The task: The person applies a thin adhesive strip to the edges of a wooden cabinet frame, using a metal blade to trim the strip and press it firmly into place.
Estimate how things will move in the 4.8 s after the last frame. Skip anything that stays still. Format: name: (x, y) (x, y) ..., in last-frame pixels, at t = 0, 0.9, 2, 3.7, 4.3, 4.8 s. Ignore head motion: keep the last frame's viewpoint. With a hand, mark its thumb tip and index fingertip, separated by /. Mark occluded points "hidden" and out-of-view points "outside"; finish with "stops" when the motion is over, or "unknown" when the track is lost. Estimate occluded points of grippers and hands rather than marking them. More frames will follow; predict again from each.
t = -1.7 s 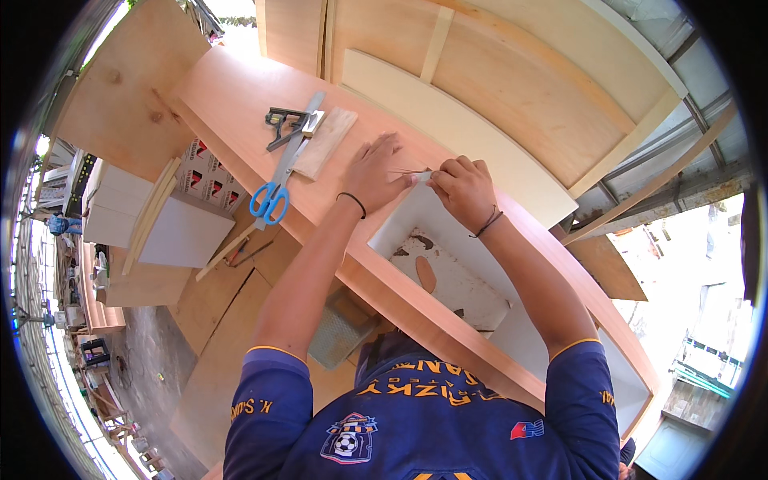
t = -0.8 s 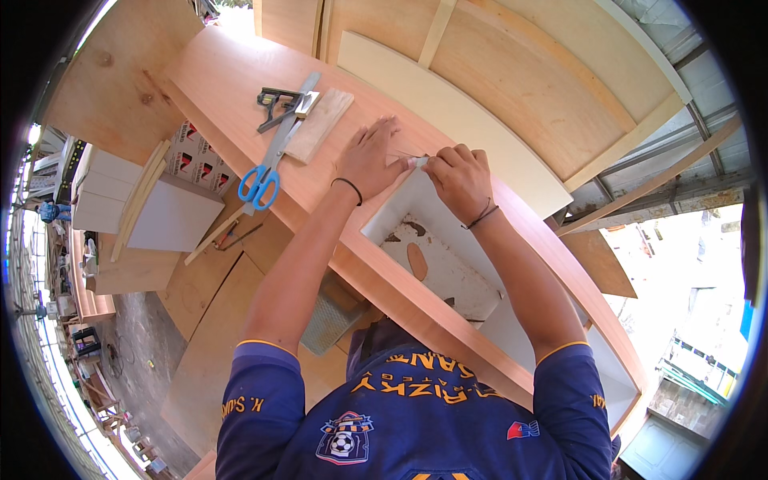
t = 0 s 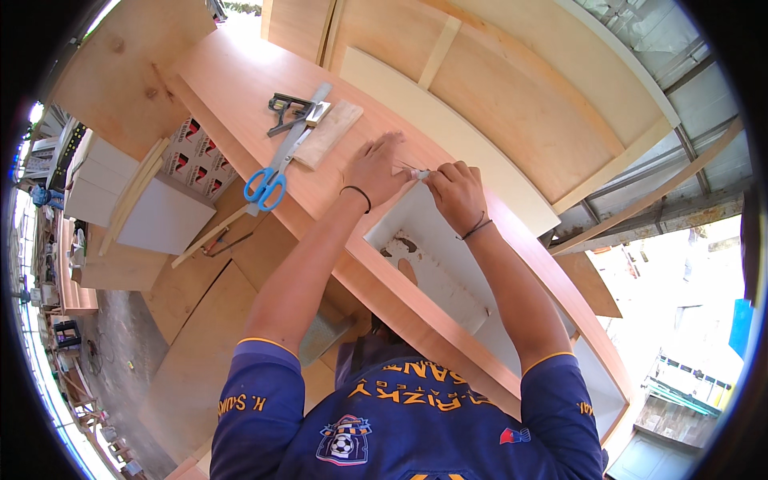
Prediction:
flat metal blade: (420, 174) (425, 173) (418, 168) (416, 172) (506, 183) (518, 334)
left hand: (412, 171)/(398, 133) (415, 173)/(400, 137) (413, 170)/(399, 137) (413, 172)/(400, 139) (407, 173)/(409, 153) (419, 165)/(423, 140)
right hand: (428, 182)/(434, 182) (437, 183)/(434, 179) (438, 180)/(434, 176) (439, 183)/(434, 179) (498, 181)/(499, 179) (518, 351)/(521, 346)

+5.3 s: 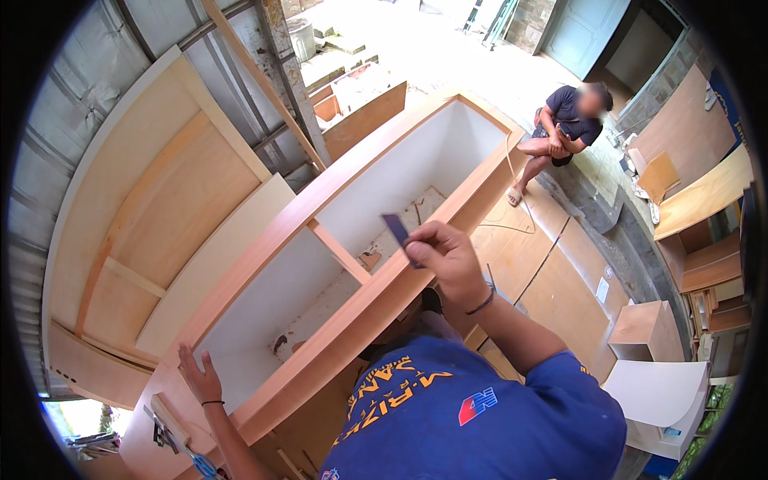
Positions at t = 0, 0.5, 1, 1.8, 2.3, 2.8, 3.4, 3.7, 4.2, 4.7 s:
flat metal blade: (398, 233) (548, 163) (573, 189) (541, 137) (498, 139) (514, 120) (552, 167) (535, 210) (506, 214) (511, 175)
long curled wood-tone edging strip: (518, 192) (518, 192) (518, 192) (518, 192) (518, 192) (528, 185) (514, 181) (518, 176) (542, 154) (560, 138)
left hand: (202, 351)/(185, 342) (289, 282)/(288, 283) (479, 190)/(466, 170) (517, 186)/(511, 161) (499, 156)/(489, 141) (501, 164)/(498, 150) (490, 157)/(488, 142) (495, 159)/(503, 153) (508, 160)/(508, 157) (506, 160)/(511, 155)
right hand: (411, 246)/(407, 239) (551, 178)/(550, 171) (573, 202)/(573, 193) (551, 145)/(547, 138) (507, 127)/(501, 129) (527, 126)/(518, 120) (556, 175)/(553, 172) (534, 211)/(533, 209) (514, 219)/(516, 218) (513, 178)/(516, 173)

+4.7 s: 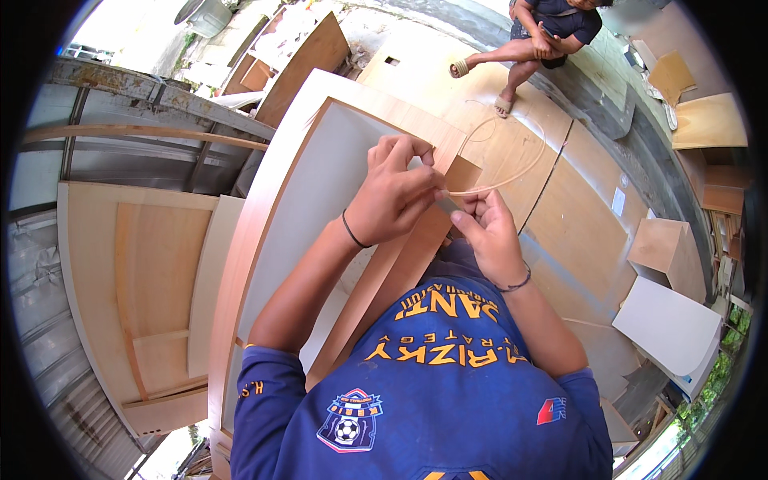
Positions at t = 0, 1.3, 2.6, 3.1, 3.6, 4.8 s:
flat metal blade: (450, 205) (435, 183) (436, 174) (425, 189) (419, 191) (436, 154)
long curled wood-tone edging strip: (532, 166) (490, 158) stops
left hand: (433, 196)/(439, 189) (414, 170)/(416, 111) (411, 173)/(412, 112) (404, 183)/(418, 112) (397, 187)/(422, 110) (415, 175)/(413, 114)
right hand: (454, 213)/(460, 197) (441, 198)/(443, 210) (452, 188)/(456, 198) (440, 208)/(447, 219) (437, 207)/(441, 220) (457, 163)/(463, 174)

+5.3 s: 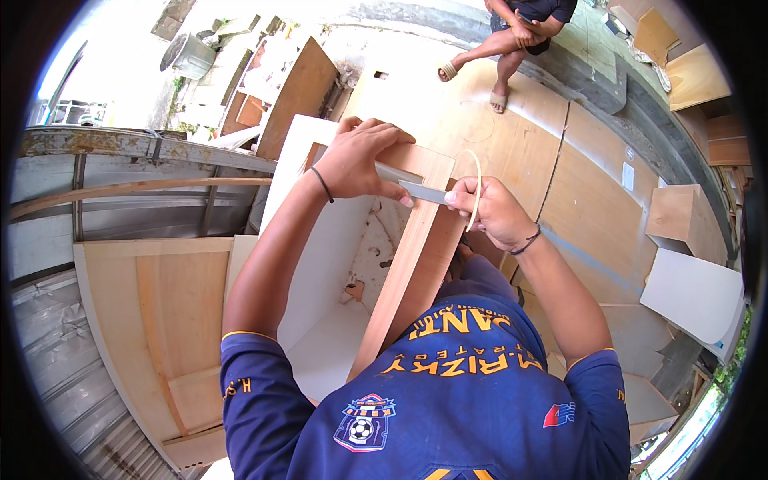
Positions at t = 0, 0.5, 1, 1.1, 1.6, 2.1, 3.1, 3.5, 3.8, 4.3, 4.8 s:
flat metal blade: (424, 192) (425, 184) (425, 186) (426, 189) (426, 191) (432, 182) (363, 161) (337, 155) (338, 147) stops
left hand: (402, 205)/(408, 141) (410, 200)/(406, 143) (406, 201)/(407, 144) (406, 202)/(406, 144) (405, 202)/(406, 144) (414, 188)/(407, 135) (303, 158)/(294, 163) (305, 160)/(292, 160) (307, 161)/(293, 158) (333, 169)/(293, 150) (339, 163)/(297, 154)
right hand: (446, 195)/(456, 207) (448, 188)/(458, 201) (449, 190)/(459, 202) (448, 192)/(459, 204) (449, 195)/(456, 205) (461, 183)/(469, 194) (524, 98)/(530, 109) (357, 139)/(373, 139) (354, 134)/(368, 127) stops

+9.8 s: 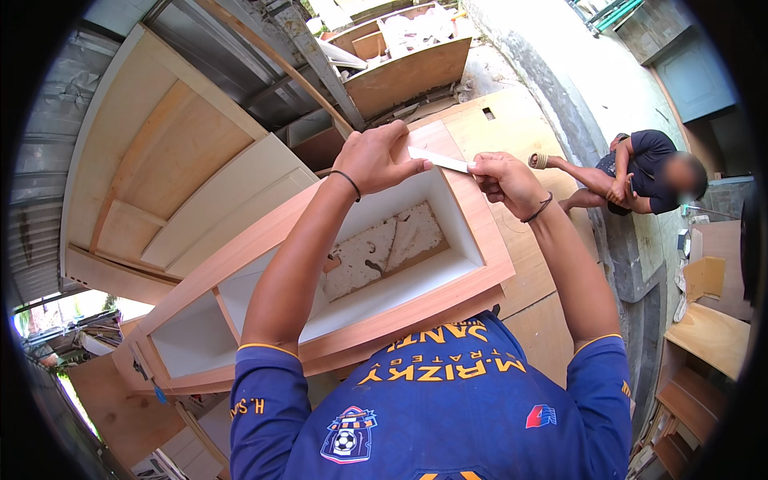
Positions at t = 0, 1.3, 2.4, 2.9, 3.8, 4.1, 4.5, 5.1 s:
flat metal blade: (439, 160) (448, 158) (563, 177) (353, 246) (306, 308) (267, 323) (233, 331) (216, 302)
left hand: (431, 172)/(401, 141) (436, 168)/(404, 142) (240, 287)/(233, 277) (254, 335)/(256, 326) (249, 318)/(254, 307) (251, 283)/(255, 270) (251, 299)/(245, 283) (245, 305)/(204, 252)
right hand: (471, 167)/(486, 177) (479, 161)/(492, 170) (578, 221)/(572, 222) (385, 258)/(374, 247) (319, 305)/(317, 295) (276, 330)/(276, 320) (241, 336)/(236, 333) (216, 299)/(215, 298)

